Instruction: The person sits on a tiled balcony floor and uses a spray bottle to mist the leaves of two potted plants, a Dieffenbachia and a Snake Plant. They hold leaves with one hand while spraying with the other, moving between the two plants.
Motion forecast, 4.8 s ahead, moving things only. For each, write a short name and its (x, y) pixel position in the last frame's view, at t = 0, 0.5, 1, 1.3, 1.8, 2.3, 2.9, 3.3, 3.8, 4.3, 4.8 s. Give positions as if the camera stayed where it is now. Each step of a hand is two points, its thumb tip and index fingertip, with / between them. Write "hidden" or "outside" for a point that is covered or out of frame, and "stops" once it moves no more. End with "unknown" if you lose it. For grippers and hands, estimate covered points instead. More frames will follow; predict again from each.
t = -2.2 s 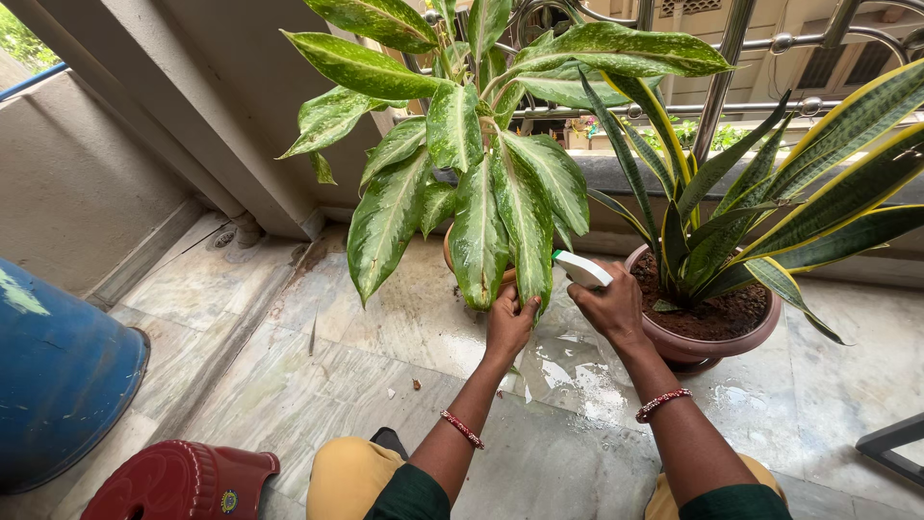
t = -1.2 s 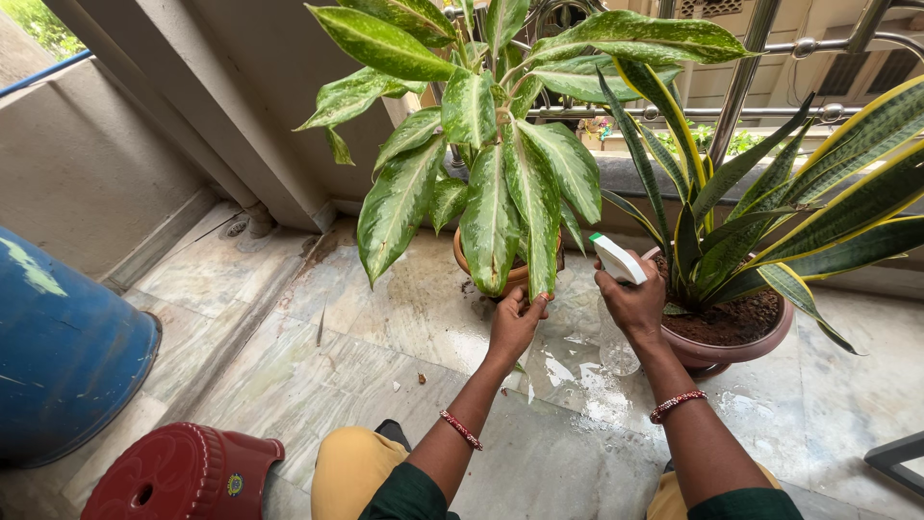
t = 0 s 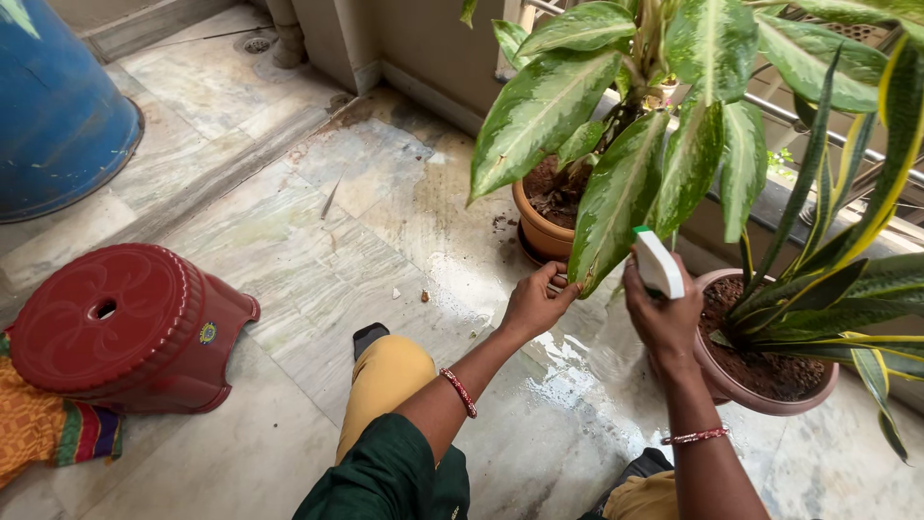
clear spray bottle with white and green trigger head: (657, 289) (646, 316) (637, 320) (647, 318) (649, 317) (648, 313) (641, 333) (636, 341) (641, 345) (653, 324) (659, 314)
right hand: (625, 263)/(637, 246) (634, 253)/(664, 255) (628, 252)/(646, 253) (640, 255)/(661, 260) (642, 257)/(663, 263) (631, 258)/(653, 262) (618, 267)/(636, 266) (596, 291)/(612, 284) (599, 303)/(612, 295) (648, 262)/(662, 265) (660, 256)/(668, 258)

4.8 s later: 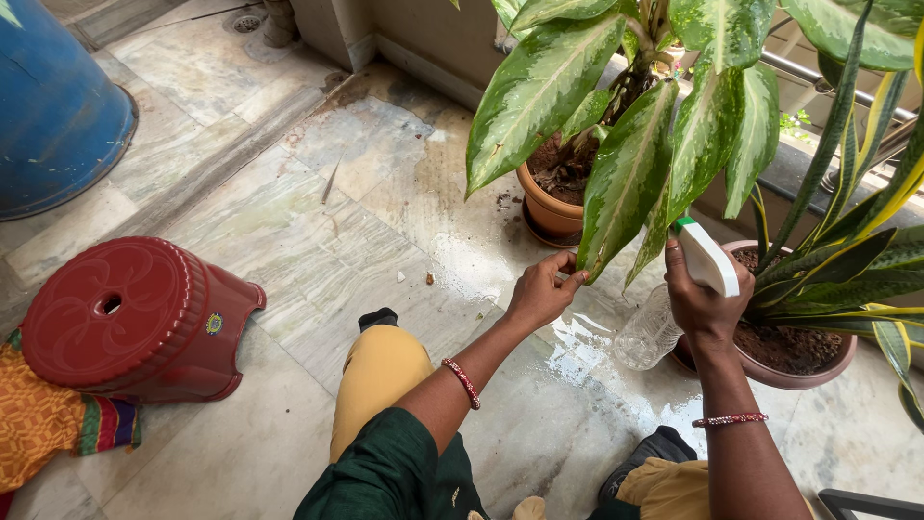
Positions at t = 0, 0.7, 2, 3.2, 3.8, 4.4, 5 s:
clear spray bottle with white and green trigger head: (671, 303) (621, 310) (674, 294) (704, 309) stops
left hand: (586, 275)/(583, 271) (586, 275)/(583, 270) (593, 280)/(580, 284) (590, 282)/(573, 284) (587, 283)/(570, 285) (603, 272)/(594, 274) (630, 360)/(608, 298)
right hand: (672, 243)/(681, 244) (653, 244)/(644, 248) (722, 216)/(699, 220) (763, 223)/(742, 237) (762, 225)/(746, 226) (778, 240)/(763, 237) (807, 281)/(786, 265)

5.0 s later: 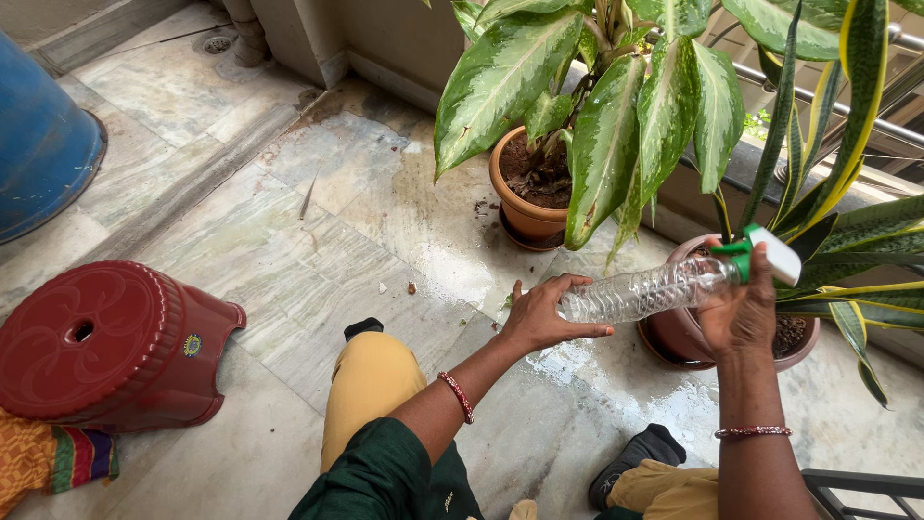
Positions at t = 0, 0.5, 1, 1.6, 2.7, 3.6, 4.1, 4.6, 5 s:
clear spray bottle with white and green trigger head: (676, 285) (698, 291) (690, 291) (698, 281) (670, 297) (624, 316) (610, 316) (610, 316) (628, 315)
left hand: (606, 341)/(583, 286) (631, 369)/(616, 307) (635, 358)/(613, 308) (637, 371)/(616, 310) (566, 255)/(561, 255) (546, 246)/(554, 231) (572, 264)/(584, 250) (566, 252)/(554, 247) (561, 256)/(551, 248)
right hand: (759, 254)/(741, 243) (780, 242)/(748, 224) (782, 236)/(740, 238) (767, 240)/(720, 221) (696, 261)/(692, 232) (622, 286)/(601, 252) (626, 256)/(619, 227) (612, 262)/(595, 244) (627, 277)/(618, 263)

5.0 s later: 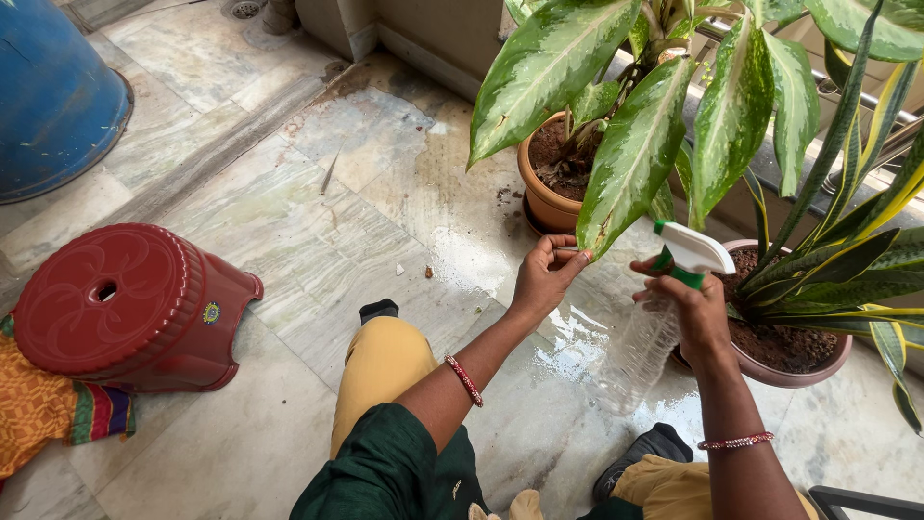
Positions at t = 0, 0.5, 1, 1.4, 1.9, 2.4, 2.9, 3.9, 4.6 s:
clear spray bottle with white and green trigger head: (653, 321) (649, 331) (673, 308) (674, 309) (676, 305) (689, 301) (672, 310) (650, 318) (689, 306)
left hand: (588, 255)/(578, 246) (594, 262)/(583, 253) (599, 273)/(591, 262) (600, 274)/(591, 264) (600, 276)/(591, 266) (599, 276)/(590, 266) (600, 273)/(591, 263) (600, 260)/(595, 269) (598, 265)/(592, 273)
right hand: (656, 282)/(647, 267) (633, 294)/(632, 286) (677, 270)/(677, 259) (686, 269)/(677, 263) (680, 266)/(681, 260) (711, 263)/(706, 251) (682, 281)/(683, 237) (646, 286)/(649, 260) (703, 264)/(706, 251)

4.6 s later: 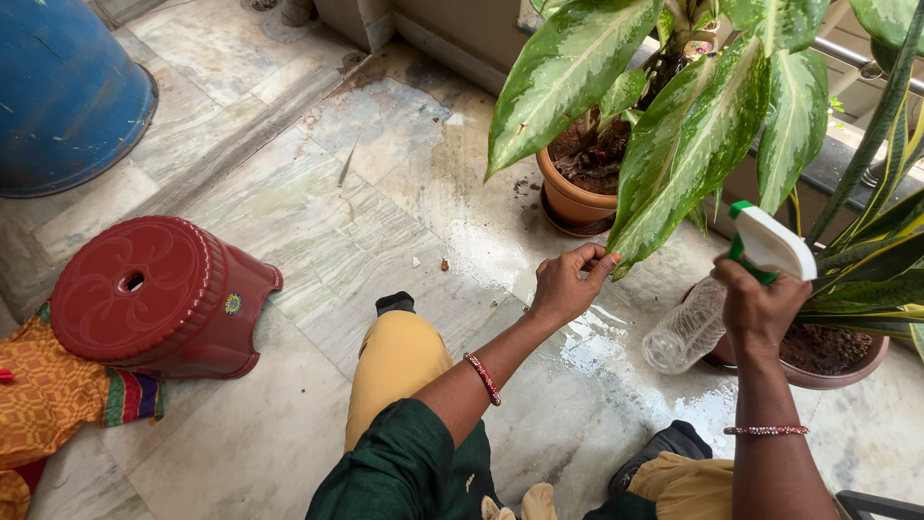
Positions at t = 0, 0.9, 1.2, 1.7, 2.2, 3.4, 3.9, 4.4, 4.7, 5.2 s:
clear spray bottle with white and green trigger head: (712, 303) (765, 303) (768, 304) (772, 324) (766, 318) (773, 289) (772, 287) (758, 294) (759, 294) (703, 297)
left hand: (616, 259)/(609, 267) (598, 266)/(592, 272) (597, 265)/(590, 272) (596, 265)/(590, 271) (598, 264)/(593, 270) (601, 268)/(596, 275) (601, 267)/(596, 274) (603, 267)/(597, 275) (603, 268)/(599, 275) (622, 268)/(616, 275)
right hand: (728, 259)/(733, 246) (808, 270)/(810, 258) (809, 261)/(804, 248) (786, 274)/(794, 271) (783, 272)/(791, 261) (829, 231)/(842, 213) (834, 228)/(828, 222) (802, 223)/(810, 218) (810, 226)/(822, 215) (712, 227)/(719, 221)

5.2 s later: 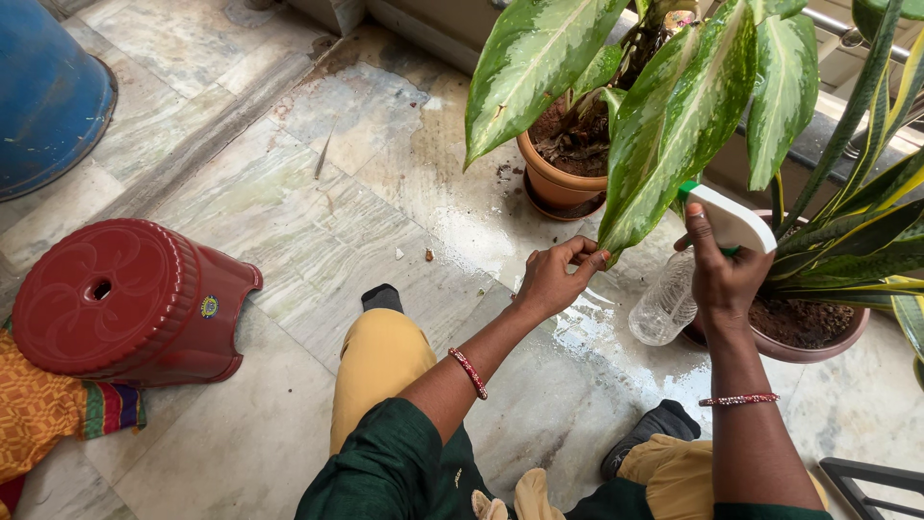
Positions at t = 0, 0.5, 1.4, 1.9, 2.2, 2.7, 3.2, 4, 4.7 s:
clear spray bottle with white and green trigger head: (687, 282) (717, 271) (712, 272) (698, 271) (673, 279) (677, 271) (683, 266) (691, 271) (736, 276)
left hand: (605, 255)/(599, 261) (507, 167)/(485, 129) (530, 190)/(533, 184) (602, 268)/(591, 264) (606, 277)/(592, 274) (609, 286)/(594, 281) (602, 297)/(592, 289) (598, 299)/(587, 293) (584, 271)/(573, 267)
right hand: (695, 211)/(702, 204) (756, 204)/(763, 195) (750, 201)/(757, 193) (678, 228)/(701, 241) (635, 233)/(659, 242) (652, 215)/(677, 227) (666, 215)/(687, 217) (710, 196)/(718, 190) (786, 209)/(789, 198)

